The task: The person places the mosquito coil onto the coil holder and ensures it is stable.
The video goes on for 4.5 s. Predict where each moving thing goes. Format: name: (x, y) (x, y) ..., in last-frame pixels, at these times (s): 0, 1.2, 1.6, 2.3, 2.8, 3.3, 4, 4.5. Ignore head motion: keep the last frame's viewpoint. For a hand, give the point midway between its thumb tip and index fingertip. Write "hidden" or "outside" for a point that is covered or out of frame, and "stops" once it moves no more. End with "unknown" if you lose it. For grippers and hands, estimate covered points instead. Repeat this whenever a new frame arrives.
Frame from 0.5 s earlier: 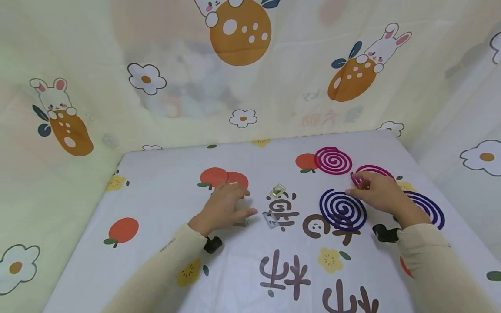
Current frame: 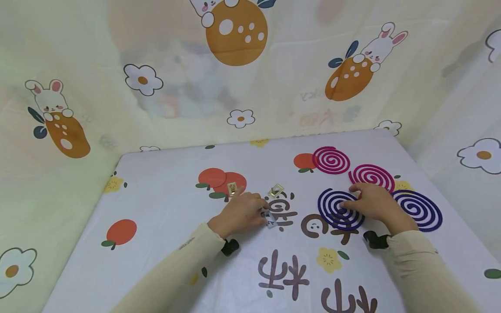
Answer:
dark purple mosquito coil: (341, 210) (337, 210) (334, 210) (324, 214) (318, 215) (318, 216) (317, 214) (313, 214)
silver metal coil holder: (270, 220) (276, 228) (279, 228) (283, 230) (287, 231) stops
left hand: (274, 213) (281, 223) (283, 223) (285, 222) (290, 221) (291, 221) (289, 231) (294, 238)
right hand: (350, 197) (349, 203) (342, 200) (331, 200) (329, 203) (328, 203) (329, 200) (325, 200)

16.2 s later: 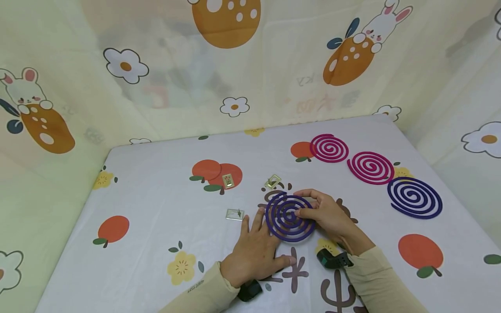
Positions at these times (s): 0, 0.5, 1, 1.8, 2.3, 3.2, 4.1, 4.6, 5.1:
dark purple mosquito coil: (290, 217) (291, 217) (291, 217) (291, 217) (290, 217) (290, 217) (299, 219) (303, 220) (309, 219)
right hand: (302, 202) (302, 202) (303, 202) (301, 202) (301, 202) (301, 203) (309, 204) (318, 209) (326, 219)

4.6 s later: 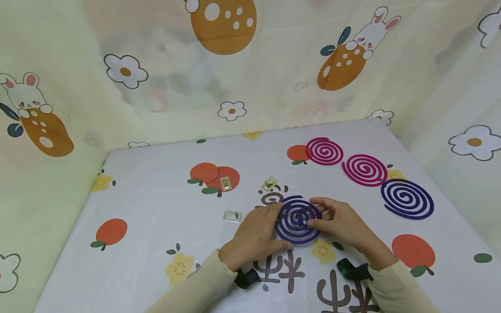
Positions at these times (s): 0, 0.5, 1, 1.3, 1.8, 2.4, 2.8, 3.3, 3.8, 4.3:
dark purple mosquito coil: (299, 221) (304, 220) (311, 218) (311, 218) (319, 216) (341, 213) (352, 213) (362, 212) (363, 208) (364, 208)
left hand: (295, 222) (300, 222) (308, 221) (308, 223) (314, 221) (336, 217) (347, 217) (356, 215) (357, 211) (358, 211)
right hand: (314, 210) (321, 220) (328, 218) (329, 218) (335, 219) (358, 217) (367, 217) (375, 216) stops

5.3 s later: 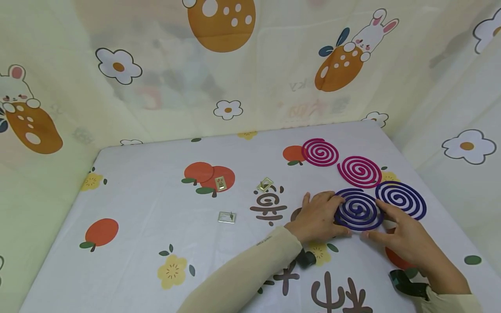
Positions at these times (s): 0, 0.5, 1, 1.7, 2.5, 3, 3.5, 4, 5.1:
dark purple mosquito coil: (401, 202) (401, 202) (401, 202) (401, 202) (401, 201) (401, 204) (410, 206) (418, 201) (337, 201)
gold metal coil holder: (265, 184) (265, 184) (265, 184) (265, 184) (267, 183) (269, 189) (271, 193) (273, 200) (275, 210)
left hand: (353, 214) (353, 214) (350, 210) (277, 177) (272, 187) (274, 190) (275, 195) (278, 202) (278, 207)
right hand: (372, 215) (372, 215) (376, 211) (424, 189) (419, 199) (419, 203) (426, 203) (432, 189) (351, 188)

